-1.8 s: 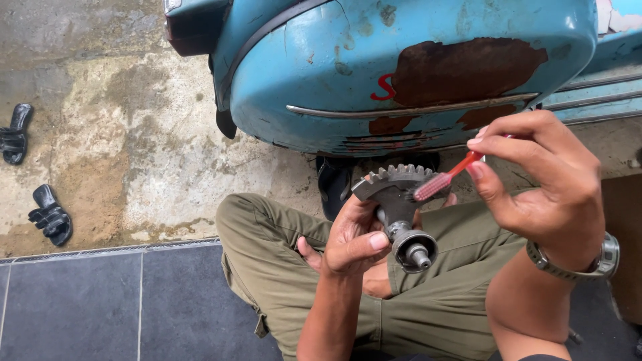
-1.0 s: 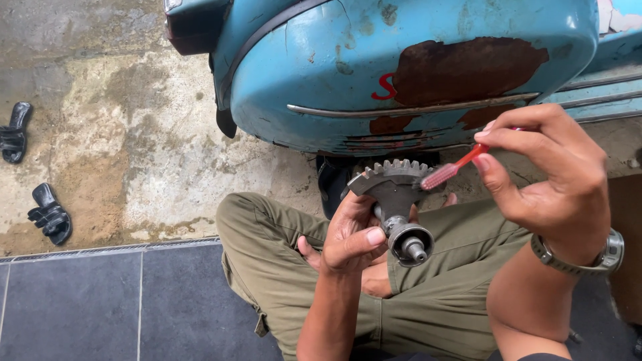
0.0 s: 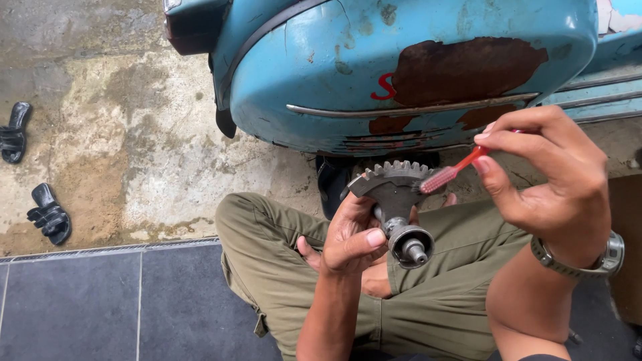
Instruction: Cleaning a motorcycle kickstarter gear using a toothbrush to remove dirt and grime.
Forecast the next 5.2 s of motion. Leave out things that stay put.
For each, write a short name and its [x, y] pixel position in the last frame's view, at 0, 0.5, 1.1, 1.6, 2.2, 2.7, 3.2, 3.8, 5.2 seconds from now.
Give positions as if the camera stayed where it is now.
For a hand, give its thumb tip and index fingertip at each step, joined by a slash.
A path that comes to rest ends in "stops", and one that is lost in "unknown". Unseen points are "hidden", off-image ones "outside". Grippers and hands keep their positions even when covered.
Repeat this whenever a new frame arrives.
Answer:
metal kickstarter gear: [394, 205] [396, 202] [394, 198] [400, 182] [398, 181] [415, 162] [430, 117] [417, 129] [388, 122]
red toothbrush: [470, 158] [455, 169] [457, 163] [465, 144] [465, 145] [497, 112] [503, 77] [468, 107] [454, 115]
left hand: [377, 239]/[392, 184] [377, 236]/[392, 181] [379, 232]/[394, 175] [386, 216]/[403, 155] [379, 206]/[403, 158] [395, 197]/[418, 136] [401, 157]/[421, 99] [394, 151]/[415, 103] [369, 157]/[395, 104]
right hand: [477, 160]/[481, 141] [464, 169]/[467, 151] [461, 168]/[464, 147] [470, 152]/[471, 132] [474, 150]/[472, 135] [501, 119]/[502, 96] [509, 83]/[515, 56] [472, 113]/[475, 90] [467, 116]/[458, 98]

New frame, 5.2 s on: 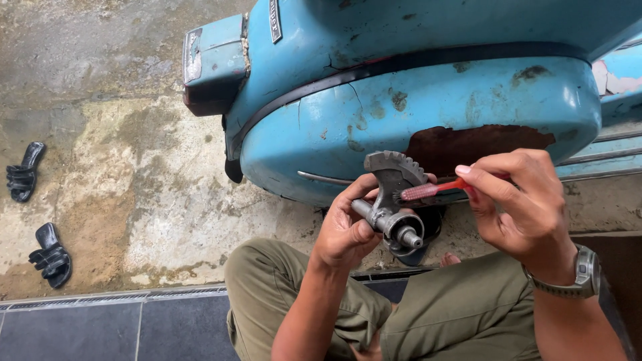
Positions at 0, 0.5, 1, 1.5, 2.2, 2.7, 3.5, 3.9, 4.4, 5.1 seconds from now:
red toothbrush: [456, 185] [460, 184] [456, 188] [455, 191] [461, 185] [452, 193] [459, 192] [451, 200] [461, 186] [459, 190]
left hand: [371, 233]/[397, 173] [369, 233]/[395, 175] [370, 234]/[397, 173] [369, 234]/[397, 173] [368, 236]/[394, 176] [370, 236]/[397, 176] [367, 234]/[396, 182] stops
right hand: [469, 185]/[460, 171] [470, 184]/[463, 170] [470, 184]/[463, 172] [471, 186]/[462, 175] [473, 181]/[466, 168] [466, 186]/[457, 173] [471, 187]/[485, 182] [469, 192]/[479, 185] [476, 184]/[486, 177] [472, 187]/[482, 180]

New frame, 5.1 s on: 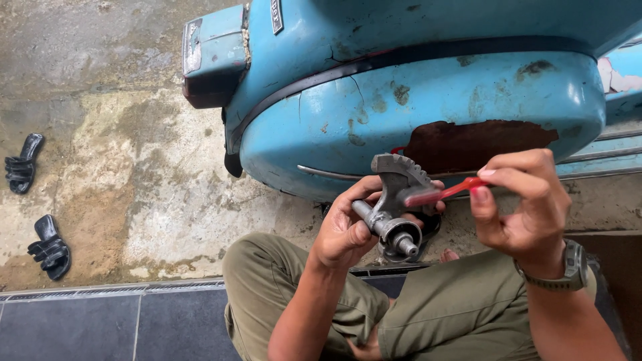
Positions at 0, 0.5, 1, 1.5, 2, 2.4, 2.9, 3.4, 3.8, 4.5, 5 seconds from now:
metal kickstarter gear: [393, 198] [392, 196] [390, 187] [397, 184] [413, 193] [412, 206] [403, 212] [399, 213] [402, 213] [401, 216] [403, 219]
red toothbrush: [463, 186] [461, 183] [452, 184] [464, 170] [476, 182] [480, 179] [476, 199] [481, 197] stops
left hand: [367, 234]/[398, 181] [366, 232]/[397, 177] [364, 224]/[393, 174] [369, 220]/[395, 170] [385, 234]/[416, 176] [379, 246]/[414, 180] [375, 256]/[411, 191] [371, 251]/[406, 191] [373, 252]/[407, 192] [371, 255]/[408, 194] [371, 258]/[407, 200]
right hand: [477, 183]/[488, 175] [480, 181]/[487, 172] [473, 181]/[479, 173] [482, 173]/[490, 162] [486, 180]/[509, 168] [475, 185]/[508, 171] [472, 203]/[505, 189] [484, 199]/[513, 189] stops

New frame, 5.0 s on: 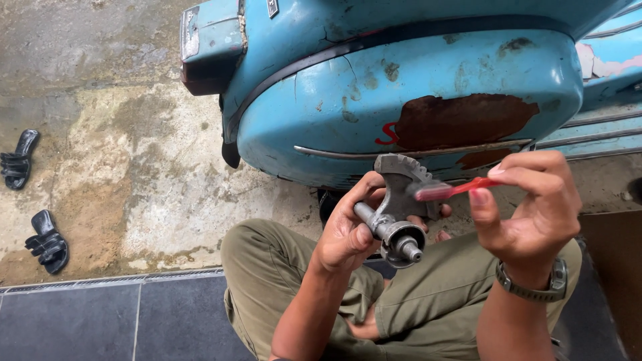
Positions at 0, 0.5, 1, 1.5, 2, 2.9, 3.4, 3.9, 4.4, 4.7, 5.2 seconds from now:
red toothbrush: [471, 185] [476, 181] [465, 190] [471, 185] [473, 183] [473, 185] [462, 193] [474, 182] [457, 194] [467, 187] [474, 182]
left hand: [367, 237]/[401, 184] [367, 238]/[402, 186] [371, 238]/[397, 185] [370, 237]/[397, 187] [369, 239]/[405, 184] [370, 239]/[406, 181] [370, 238]/[405, 181] [370, 238]/[406, 186] [371, 235]/[404, 183] [369, 238]/[410, 187] [372, 241]/[416, 188]
right hand: [477, 185]/[500, 175] [479, 184]/[503, 173] [473, 187]/[496, 175] [475, 185]/[499, 175] [474, 185]/[499, 175] [476, 186]/[500, 176] [467, 191]/[491, 179] [477, 184]/[502, 175] [464, 192]/[486, 179] [471, 188]/[494, 176] [476, 184]/[501, 173]

